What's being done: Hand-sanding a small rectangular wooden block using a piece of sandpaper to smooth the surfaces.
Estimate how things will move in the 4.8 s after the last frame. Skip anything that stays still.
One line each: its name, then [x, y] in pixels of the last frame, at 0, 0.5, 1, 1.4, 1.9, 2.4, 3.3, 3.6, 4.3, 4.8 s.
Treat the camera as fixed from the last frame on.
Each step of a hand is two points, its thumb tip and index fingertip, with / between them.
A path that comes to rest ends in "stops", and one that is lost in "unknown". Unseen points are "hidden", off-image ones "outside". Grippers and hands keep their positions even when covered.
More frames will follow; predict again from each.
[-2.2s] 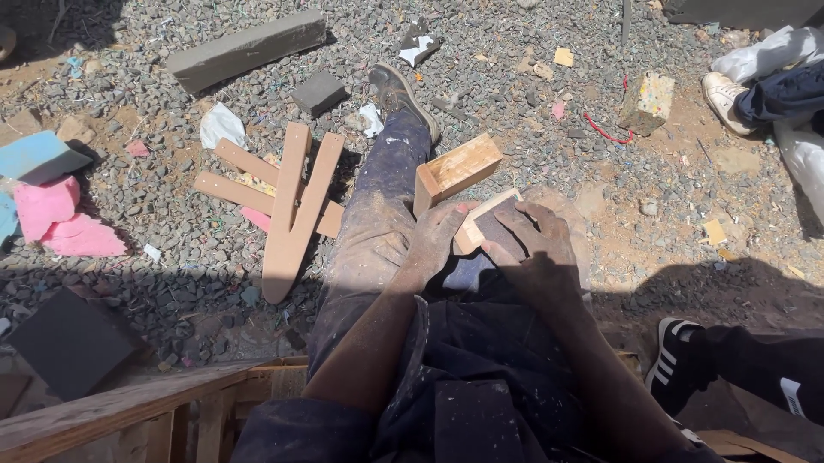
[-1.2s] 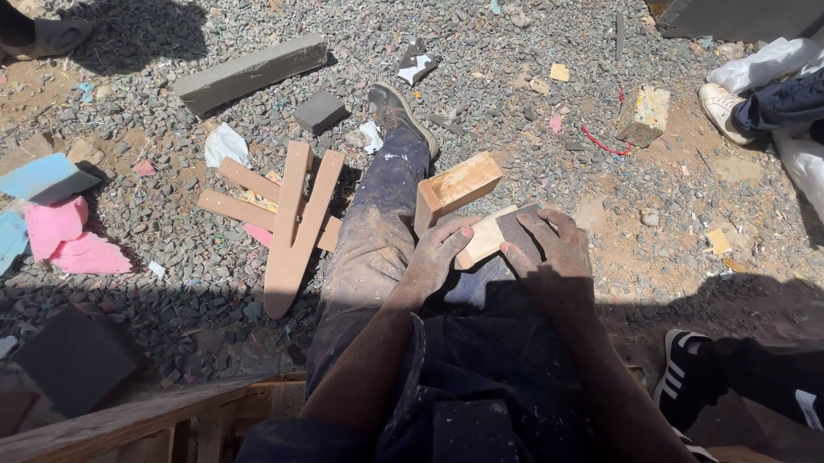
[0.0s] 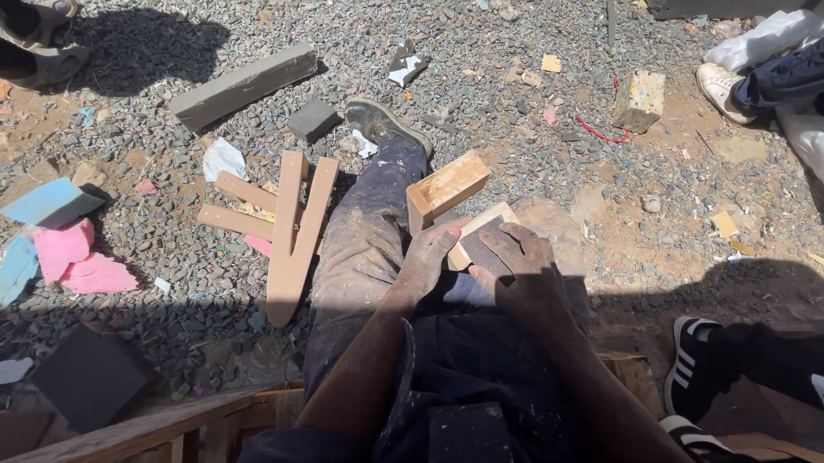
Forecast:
two-pronged wooden piece: [449, 190] [453, 191] [450, 189] [452, 185] [428, 201] stops
dark folded sandpaper: [484, 246] [515, 229] [498, 234] [530, 222] [503, 216] [493, 210] [481, 208] [483, 212] [483, 210] [484, 217]
left hand: [455, 228]/[475, 220] [461, 234]/[476, 222] [458, 230]/[474, 219] [493, 247]/[474, 211] [486, 247]/[466, 220] [487, 224]/[476, 222] [475, 239]/[468, 242] [477, 227]/[470, 240] stops
right hand: [469, 273]/[482, 235] [497, 247]/[515, 220] [482, 257]/[496, 226] [512, 233]/[529, 204] [512, 232]/[488, 194] [482, 212]/[485, 196] [457, 205]/[478, 189] [464, 211]/[480, 195] [462, 204]/[472, 186] [466, 209]/[469, 191]

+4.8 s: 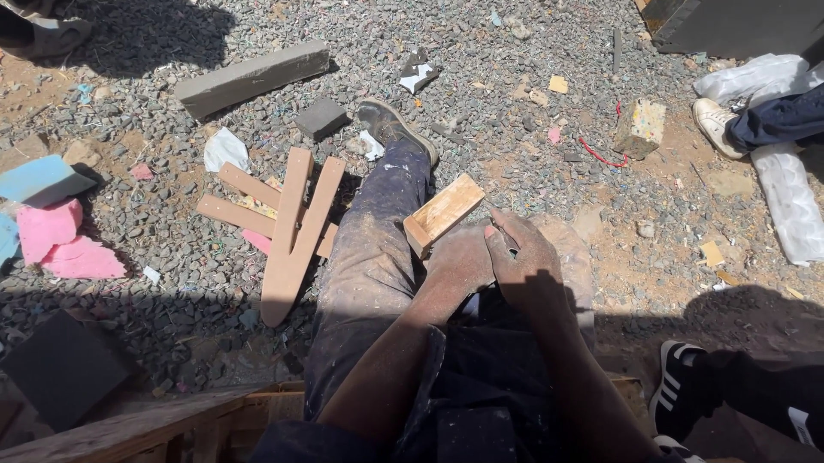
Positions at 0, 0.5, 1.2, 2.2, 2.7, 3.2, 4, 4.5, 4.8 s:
left hand: [494, 244]/[485, 253] [498, 247]/[488, 249] [500, 252]/[493, 237] [502, 259]/[498, 230] [491, 241]/[489, 246] [504, 251]/[492, 240] [493, 240]/[484, 237] [495, 241]/[488, 235] [500, 248]/[486, 240]
right hand: [489, 227]/[492, 208] [487, 222]/[491, 207] [504, 228]/[501, 206] [508, 228]/[505, 210] [489, 237]/[493, 213] [495, 228]/[498, 209] [489, 239]/[491, 217] [490, 242]/[492, 217] [493, 245]/[492, 221]

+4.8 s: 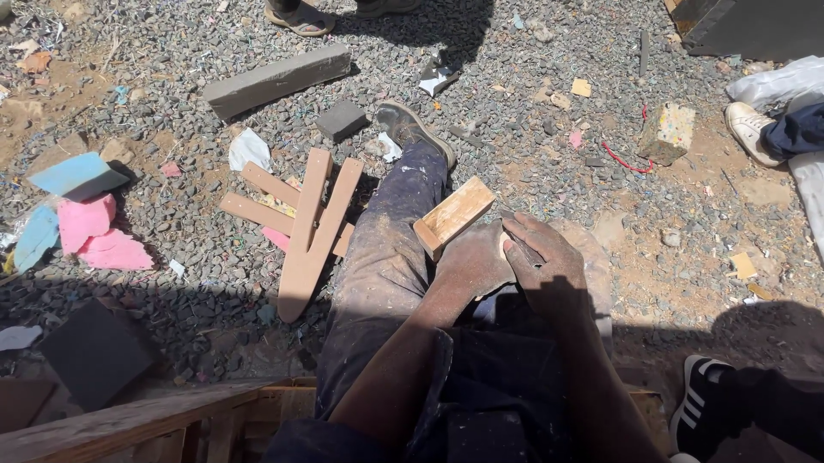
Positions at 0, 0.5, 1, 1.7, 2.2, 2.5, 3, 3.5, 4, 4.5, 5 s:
two-pronged wooden piece: [456, 215] [454, 214] [455, 214] [450, 217] [450, 214] [450, 213] [450, 213] [452, 214] [456, 218] [466, 207] [486, 212]
dark folded sandpaper: [525, 244] [534, 242] [528, 238] [521, 243] [525, 238] [521, 241] [523, 241] [531, 246] [513, 232] [511, 229] [514, 256]
left hand: [514, 248]/[500, 241] [519, 263]/[504, 238] [517, 254]/[500, 243] [512, 249]/[497, 246] [510, 261]/[499, 235] [500, 246]/[492, 240] [509, 258]/[497, 235] [489, 255]/[491, 228] [490, 276]/[484, 240] [467, 238]/[490, 241] [475, 234]/[488, 247]
right hand: [507, 245]/[506, 221] [513, 238]/[512, 219] [509, 235]/[509, 216] [502, 242]/[502, 220] [512, 242]/[508, 220] [507, 244]/[506, 218] [508, 242]/[504, 218] [518, 254]/[519, 219] [531, 275]/[504, 228] [524, 282]/[494, 246] [523, 276]/[507, 252]

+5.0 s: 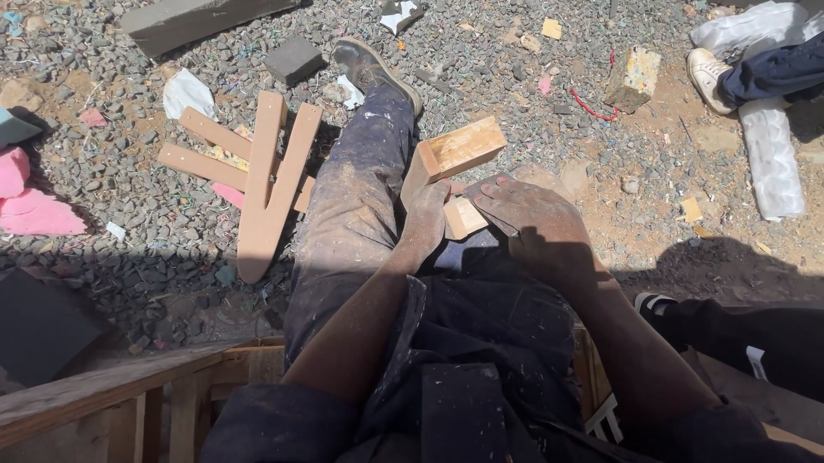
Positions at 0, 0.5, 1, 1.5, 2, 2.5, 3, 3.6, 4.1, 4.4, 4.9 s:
dark folded sandpaper: [489, 201] [482, 211] [484, 208] [492, 193] [504, 186] [508, 184] [494, 199] [486, 202] [483, 193] [483, 194] [468, 206]
left hand: [445, 179]/[458, 192] [444, 181]/[461, 192] [439, 178]/[468, 194] [441, 176]/[471, 196] [447, 173]/[467, 209] [444, 168]/[461, 215] [444, 172]/[464, 217] [447, 173]/[473, 204] [448, 171]/[464, 204] [443, 182]/[460, 206] [436, 177]/[461, 195]
right hand: [498, 221]/[482, 196] [488, 227]/[473, 224] [483, 225]/[466, 214] [519, 224]/[488, 212] [538, 209]/[502, 193] [555, 200]/[506, 193] [522, 236]/[495, 204] [506, 251]/[481, 204] [487, 243]/[471, 204] [493, 239]/[479, 210] [485, 254]/[490, 254]

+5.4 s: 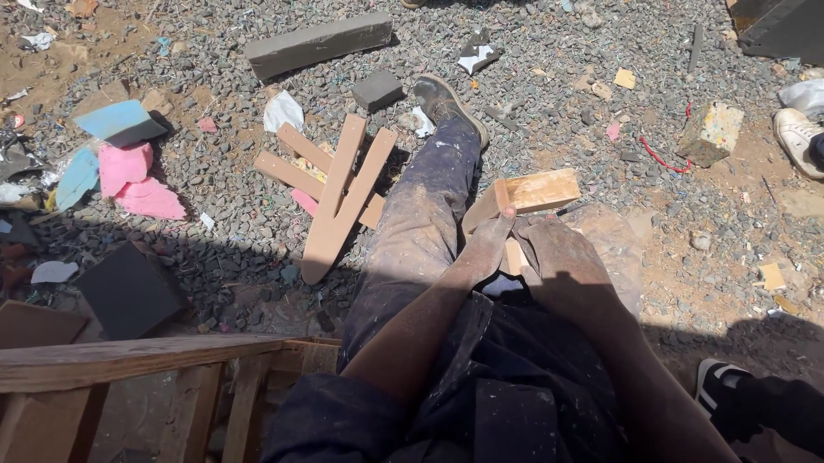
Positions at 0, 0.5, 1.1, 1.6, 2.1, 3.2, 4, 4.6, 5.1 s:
two-pronged wooden piece: [530, 197] [532, 191] [533, 195] [529, 193] [522, 186] [498, 164] [484, 155] stops
dark folded sandpaper: [527, 238] [541, 222] [560, 226] [581, 237] [595, 233] [533, 222] [562, 199] [567, 198] [527, 219]
left hand: [507, 206]/[522, 223] [508, 198]/[526, 227] [512, 194]/[534, 218] [540, 226]/[543, 226] [529, 218]/[534, 212] [504, 186]/[503, 193] [486, 172]/[501, 174] [470, 177]/[499, 181] [475, 178]/[503, 183]
right hand: [513, 272]/[515, 235] [552, 277]/[530, 234] [565, 278]/[554, 227] [568, 253]/[605, 208] [583, 229]/[614, 206] [519, 227]/[547, 199] [549, 198]/[578, 174] [556, 192]/[581, 174] [513, 218]/[536, 200]

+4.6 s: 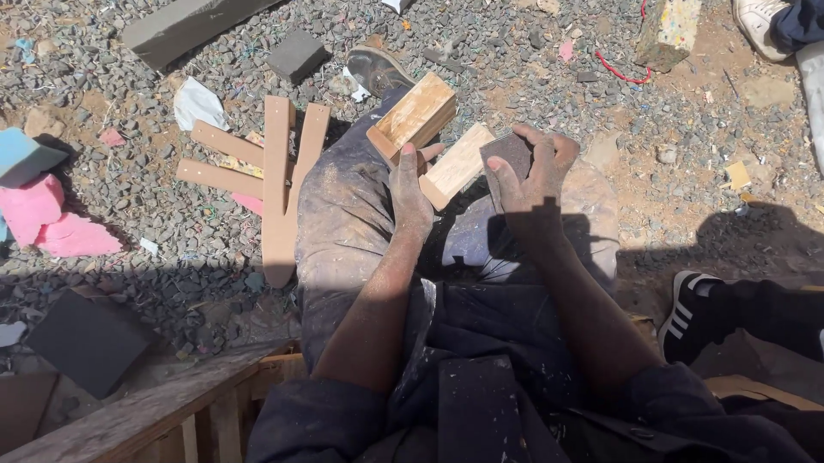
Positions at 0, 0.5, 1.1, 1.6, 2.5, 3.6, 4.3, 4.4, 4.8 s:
two-pronged wooden piece: [416, 122] [420, 119] [417, 123] [420, 121] [423, 125] [429, 121] [446, 123] [452, 120] [443, 123]
dark folded sandpaper: [506, 158] [468, 188] [485, 169] [457, 194] [473, 180] [474, 194] [477, 200] [471, 185] [493, 189]
left hand: [403, 149]/[438, 144] [408, 150]/[442, 147] [409, 152]/[440, 147] [414, 151]/[440, 146] [414, 153]/[438, 148] [409, 150]/[451, 147] [426, 148]/[455, 142] [430, 151]/[449, 143] [418, 154]/[456, 154]
right hand: [493, 155]/[517, 128] [453, 191]/[475, 165] [474, 173]/[491, 153] [439, 223]/[459, 171] [460, 214]/[471, 169] [459, 222]/[466, 185] [457, 222]/[480, 192] [454, 200]/[475, 173] [472, 195]/[504, 166]

